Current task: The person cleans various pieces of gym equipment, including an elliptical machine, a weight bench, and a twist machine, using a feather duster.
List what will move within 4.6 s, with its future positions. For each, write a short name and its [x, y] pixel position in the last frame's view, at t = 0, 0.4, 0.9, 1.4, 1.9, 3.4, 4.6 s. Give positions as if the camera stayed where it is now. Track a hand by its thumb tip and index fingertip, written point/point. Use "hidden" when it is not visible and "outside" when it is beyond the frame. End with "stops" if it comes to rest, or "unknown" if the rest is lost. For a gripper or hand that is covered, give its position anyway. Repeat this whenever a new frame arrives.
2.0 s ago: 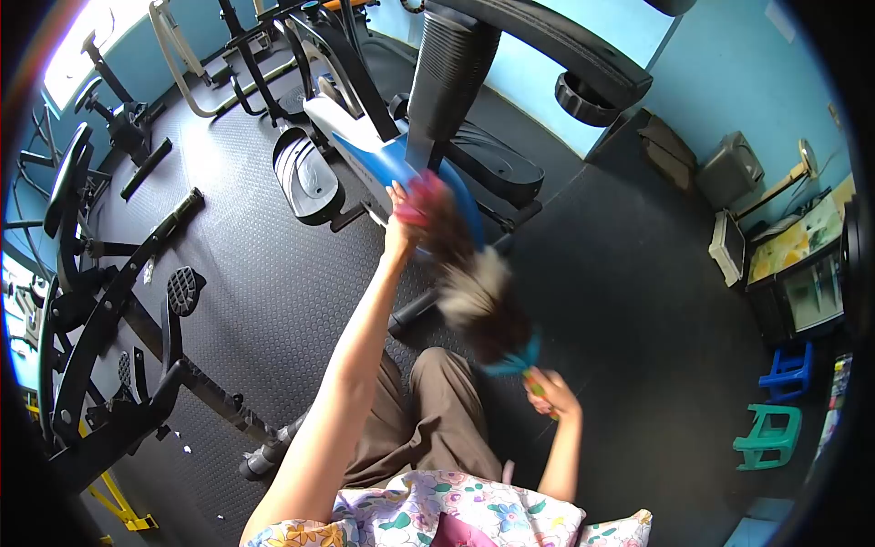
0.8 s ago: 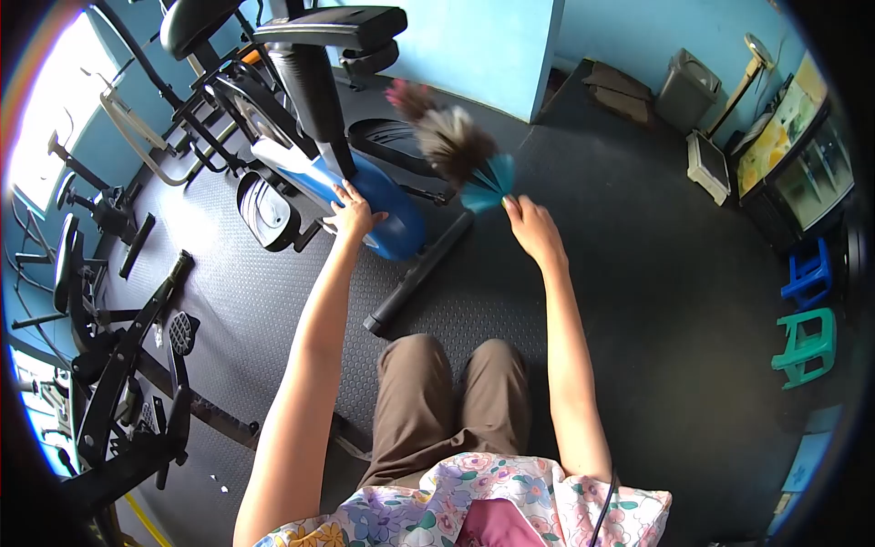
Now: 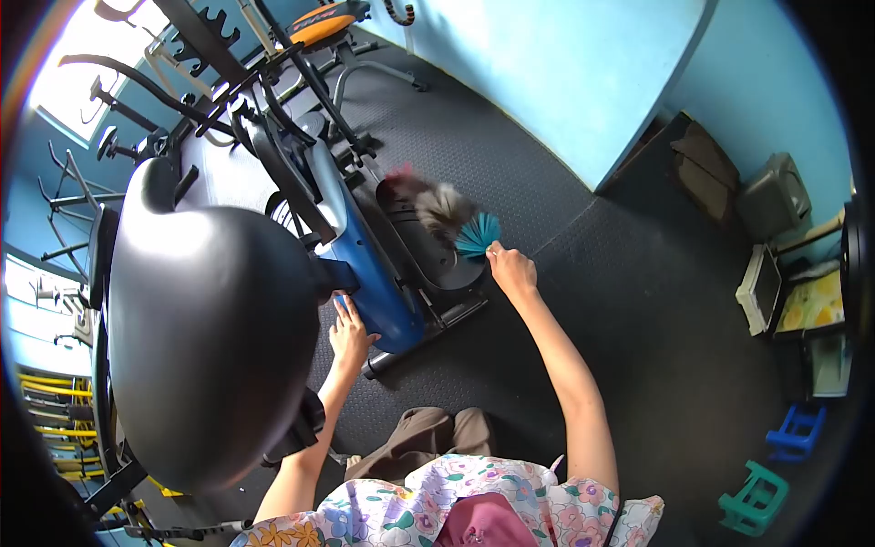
feather duster with teal collar: [446, 213] [434, 203] [519, 266] [448, 204] [439, 210] [518, 341] [432, 384]
left hand: [383, 335]/[348, 299] [438, 278]/[421, 273] [436, 282]/[436, 277] [439, 283]/[432, 273] [440, 287]/[431, 277] [406, 317]/[403, 299] [393, 330]/[387, 317]
right hand: [485, 255]/[494, 253] [493, 222]/[498, 222] [596, 258]/[596, 249] [499, 231]/[506, 227] [491, 235]/[497, 237] [529, 405]/[533, 399] [450, 425]/[456, 420]

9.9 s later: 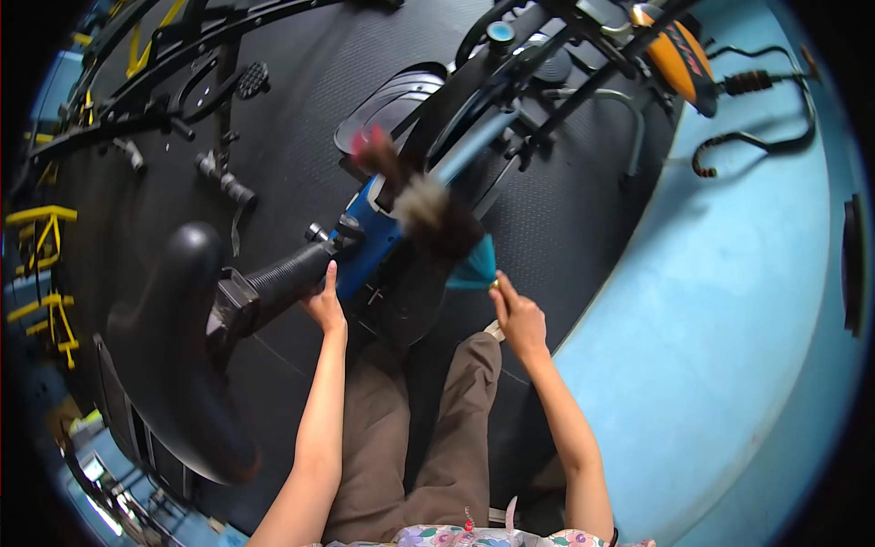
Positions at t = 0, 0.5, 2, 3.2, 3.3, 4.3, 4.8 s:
feather duster with teal collar: [432, 216] [490, 146] [455, 171] [474, 193] [482, 175] [396, 266] [428, 242]
left hand: [334, 263]/[307, 261] [330, 269]/[302, 265] [427, 147]/[416, 124] [426, 146]/[417, 120] [427, 147]/[417, 121] [322, 265]/[310, 267] [326, 263]/[315, 262]
right hand: [497, 292]/[503, 273] [553, 239]/[552, 220] [523, 221]/[522, 207] [551, 242]/[550, 220] [557, 232]/[557, 211] [484, 316]/[477, 304] [495, 293]/[493, 283]

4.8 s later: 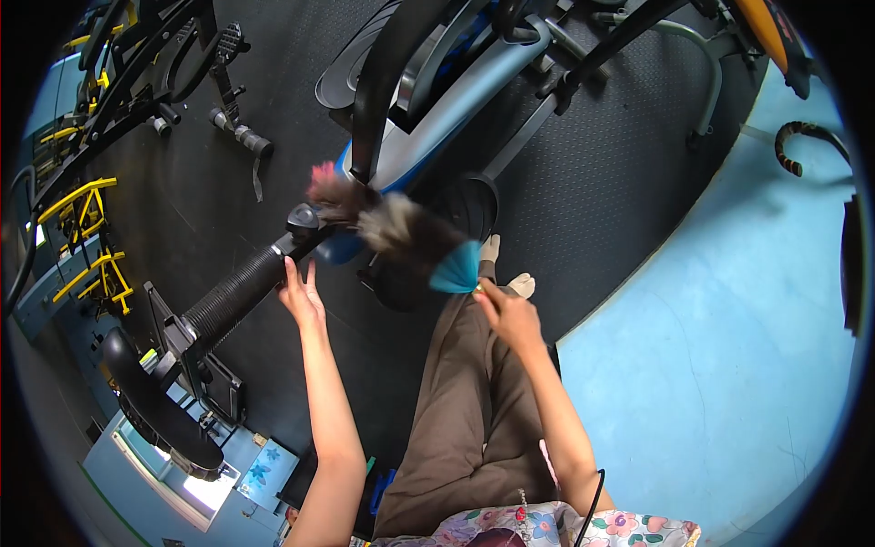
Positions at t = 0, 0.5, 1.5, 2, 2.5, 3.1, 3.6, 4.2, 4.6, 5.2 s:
feather duster with teal collar: [399, 231] [613, 128] [587, 28] outside [604, 31] [591, 37] [620, 73] [632, 39] [615, 15] [615, 7]
left hand: [286, 261]/[283, 254] [299, 255]/[294, 252] [435, 25]/[386, 16] [433, 30]/[382, 21] stops
right hand: [476, 301]/[479, 284] [637, 273]/[644, 255] [678, 128]/[681, 106] [646, 61]/[651, 41] [678, 125]/[685, 108] [665, 122]/[674, 103] [678, 178]/[689, 161] [693, 149]/[701, 131] [673, 101]/[676, 85] [672, 96]/[678, 80]

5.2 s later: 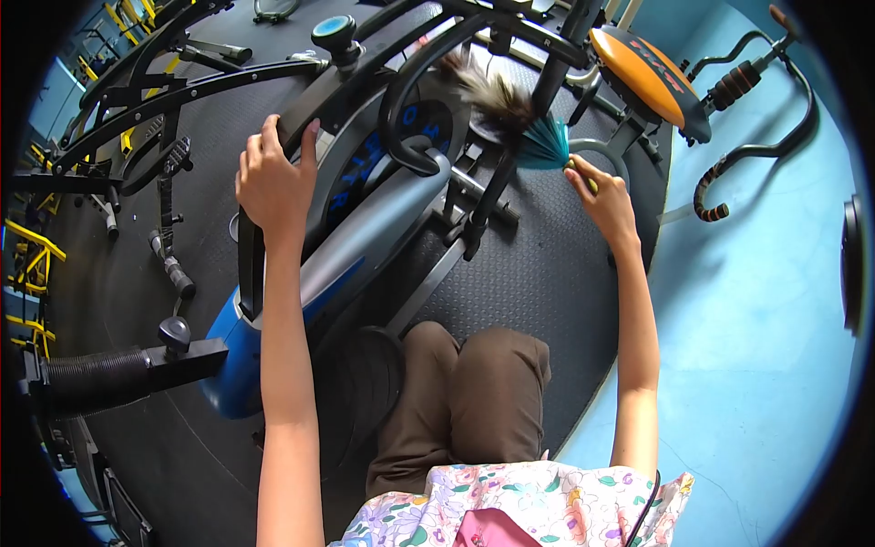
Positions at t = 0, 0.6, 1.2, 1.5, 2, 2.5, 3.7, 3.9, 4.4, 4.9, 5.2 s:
feather duster with teal collar: [498, 100] [470, 87] [626, 168] [458, 70] [465, 74] [497, 76] [463, 27] [442, 47] outside [526, 20] outside
left hand: [313, 124]/[272, 118] [311, 124]/[270, 117] [310, 124]/[271, 116] [309, 127]/[271, 117] [69, 257]/[76, 186] unknown
right hand: [570, 172]/[573, 157] [559, 170]/[562, 154] [668, 303]/[667, 286] [594, 191]/[601, 158] [608, 167]/[611, 136] [623, 190]/[627, 155] [595, 132]/[599, 102] [592, 127]/[592, 98] [505, 29]/[516, 19] [655, 109]/[653, 86] [535, 54]/[544, 46]

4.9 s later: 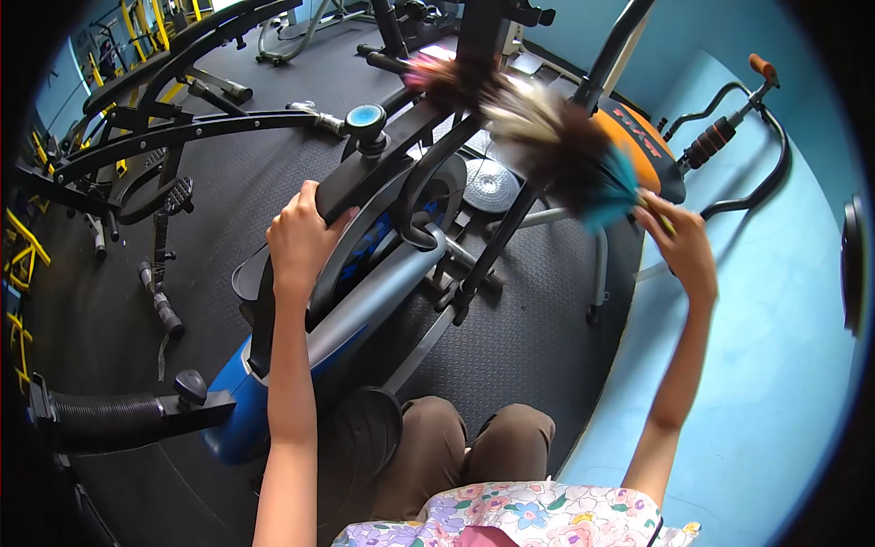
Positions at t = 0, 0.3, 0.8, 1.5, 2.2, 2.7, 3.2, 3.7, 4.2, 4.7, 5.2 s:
feather duster with teal collar: [533, 126] [438, 97] [466, 315] [456, 389] [489, 341] [481, 403] [373, 366] [369, 364] [390, 344] [396, 355] [427, 360]
left hand: [353, 211]/[317, 196] [353, 212]/[317, 198] [360, 207]/[316, 196] [361, 203]/[318, 194] [360, 201]/[317, 191] [353, 201]/[311, 185] [293, 332]/[248, 324] [273, 336]/[244, 323] [382, 376]/[372, 375] [419, 379]/[392, 371] [419, 376]/[392, 368]
right hand: [634, 209]/[634, 187] [540, 163]/[546, 151] [561, 367]/[561, 348] [540, 405]/[537, 392] [546, 391]/[548, 380] [528, 440]/[531, 432] [429, 382]/[432, 378] [426, 382]/[426, 382] [429, 378]/[429, 378] [429, 394]/[431, 393] [456, 404]/[453, 406]

